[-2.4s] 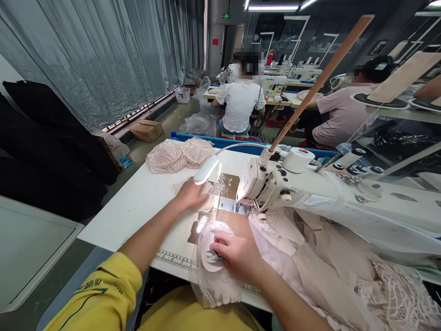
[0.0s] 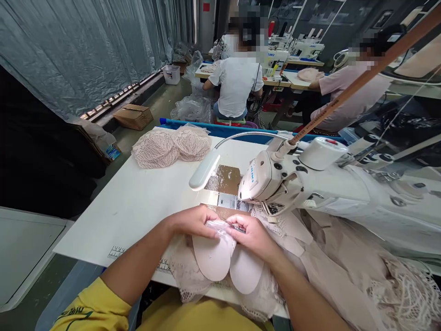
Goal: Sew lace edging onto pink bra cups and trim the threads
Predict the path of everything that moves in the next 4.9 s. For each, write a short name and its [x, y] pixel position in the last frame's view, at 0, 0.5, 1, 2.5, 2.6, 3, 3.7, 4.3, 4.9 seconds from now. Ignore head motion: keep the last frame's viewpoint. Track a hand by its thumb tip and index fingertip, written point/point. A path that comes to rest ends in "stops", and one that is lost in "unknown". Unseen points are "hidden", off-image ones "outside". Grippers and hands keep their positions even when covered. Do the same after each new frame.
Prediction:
joined pair of pink lace bra cups: [229, 257] [224, 255] [224, 256] [224, 260] [225, 261] [226, 259] [217, 258] [169, 143] [168, 145]
dark metal thread snips: [236, 227] [232, 221] [231, 215] [226, 224] [227, 224] [227, 218] [252, 238] [190, 155] [289, 242]
right hand: [227, 228]/[225, 225] [223, 224]/[222, 223] [231, 218]/[225, 211] [224, 227]/[222, 224] [223, 227]/[220, 225] [231, 225]/[229, 221] [242, 237]/[242, 246] [189, 154]/[183, 149] [284, 245]/[284, 236]

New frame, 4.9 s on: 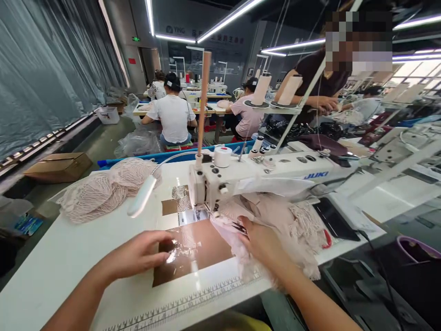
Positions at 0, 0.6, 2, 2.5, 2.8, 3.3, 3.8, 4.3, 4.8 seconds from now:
dark metal thread snips: [240, 229] [283, 245] [231, 287] [234, 286] [263, 230] [264, 241] [151, 319] [128, 322] [226, 238]
pink bra cup with lace: hidden [257, 241] outside outside outside outside outside outside [102, 284]
pink bra cup with lace: [238, 244] [284, 263] outside [200, 311] [244, 255] [244, 254] [236, 266] [236, 266] hidden
left hand: [167, 253]/[176, 242] [253, 248]/[258, 231] outside outside outside [102, 322]/[119, 305] outside outside/[146, 317] [98, 277]/[96, 239]
right hand: [238, 233]/[237, 226] [279, 246]/[274, 237] [233, 290]/[229, 281] [230, 291]/[233, 286] [254, 231]/[254, 230] [253, 241]/[249, 228] [149, 324]/[147, 319] [133, 320]/[139, 323] [228, 240]/[226, 234]

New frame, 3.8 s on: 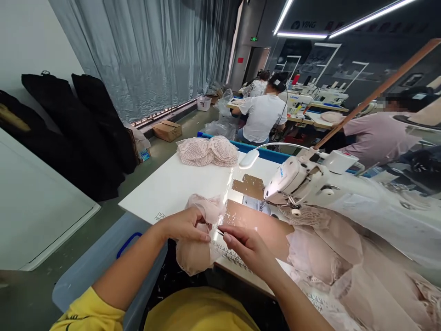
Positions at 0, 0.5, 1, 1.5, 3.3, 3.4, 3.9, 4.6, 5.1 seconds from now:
dark metal thread snips: [226, 235] [211, 226] [286, 242] [299, 255] stops
pink bra cup with lace: [198, 237] [200, 240] [197, 199] [178, 190] stops
pink bra cup with lace: [314, 260] [314, 260] hidden hidden [340, 278] [220, 293] [259, 277] [261, 257] [263, 241]
left hand: [212, 242]/[212, 235] [210, 245]/[218, 234] [195, 195]/[197, 174] [233, 233]/[249, 223] [186, 208]/[185, 199] [196, 213]/[195, 200] [227, 265]/[227, 269] [237, 271]/[246, 261] [255, 245]/[253, 251]
right hand: [225, 236]/[218, 236] [215, 227]/[211, 234] [289, 244]/[287, 239] [245, 239]/[234, 225] [272, 324]/[260, 311] [244, 316]/[240, 317] [290, 280]/[292, 279] [262, 262]/[255, 245] [274, 239]/[263, 254]

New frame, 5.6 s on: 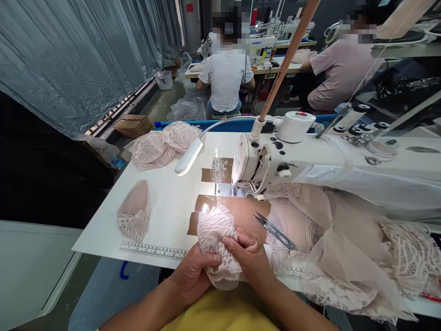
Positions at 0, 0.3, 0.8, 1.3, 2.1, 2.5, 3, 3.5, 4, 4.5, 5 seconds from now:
pink bra cup with lace: [219, 242] [226, 236] [207, 258] [208, 260] [198, 238] [210, 200] [223, 211] [219, 197] [220, 195] [218, 202] [218, 199]
left hand: [222, 260]/[227, 239] [198, 290]/[192, 296] [209, 259]/[210, 253] [211, 243]/[208, 251] [197, 211]/[193, 218] [237, 207]/[235, 214] [234, 211]/[236, 214] [232, 202]/[239, 198] [233, 205]/[237, 195] [227, 198]/[233, 194] [230, 200]/[235, 194]
right hand: [227, 236]/[226, 245] [235, 233]/[236, 235] [216, 244]/[218, 251] [219, 240]/[219, 236] [237, 220]/[238, 223] [247, 207]/[238, 209] [244, 213]/[235, 213] [246, 208]/[234, 200] [245, 207]/[234, 203] [247, 207]/[236, 202] [246, 207]/[235, 199]

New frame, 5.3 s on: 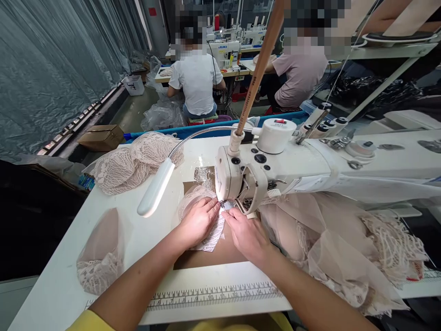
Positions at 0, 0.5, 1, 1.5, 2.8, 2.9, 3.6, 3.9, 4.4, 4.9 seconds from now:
pink bra cup with lace: [102, 252] [102, 252] [102, 252] [92, 286] [203, 289] [203, 297] [214, 317] [204, 307] [234, 300] [209, 330]
pink bra cup with lace: [203, 221] [202, 212] [185, 221] [132, 232] stops
left hand: [218, 215]/[224, 207] [215, 213]/[219, 202] [185, 222]/[183, 204] [61, 297]/[78, 290] [172, 313]/[187, 294] outside/[215, 316] outside/[197, 309] [155, 298]/[182, 286] outside outside
right hand: [235, 222]/[222, 213] [235, 221]/[222, 212] [232, 219]/[224, 213] [221, 248]/[214, 230] [239, 291]/[243, 289] [215, 311]/[214, 302] [233, 286]/[229, 297] [229, 299]/[227, 300] [232, 290]/[232, 280] [210, 309]/[216, 316]

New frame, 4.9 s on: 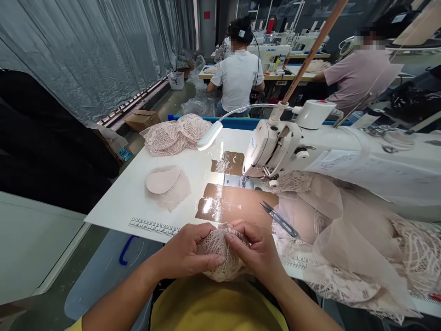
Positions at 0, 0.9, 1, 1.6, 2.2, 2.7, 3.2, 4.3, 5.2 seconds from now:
pink bra cup with lace: [222, 252] [233, 241] [233, 237] [209, 188] [225, 188] [224, 186] [223, 182] [231, 217] [225, 208]
left hand: [223, 261]/[221, 251] [232, 221]/[227, 230] [233, 218]/[226, 227] [226, 189]/[226, 196] [245, 192]/[244, 199] [243, 188]/[246, 189] [240, 186]/[243, 181] [240, 202]/[247, 198] [232, 193]/[244, 184]
right hand: [228, 233]/[231, 242] [235, 217]/[240, 225] [235, 212]/[239, 222] [260, 197]/[250, 198] [252, 201]/[243, 197] [253, 199]/[242, 189] [257, 202]/[244, 191] [255, 200]/[243, 193] [255, 198]/[245, 194]

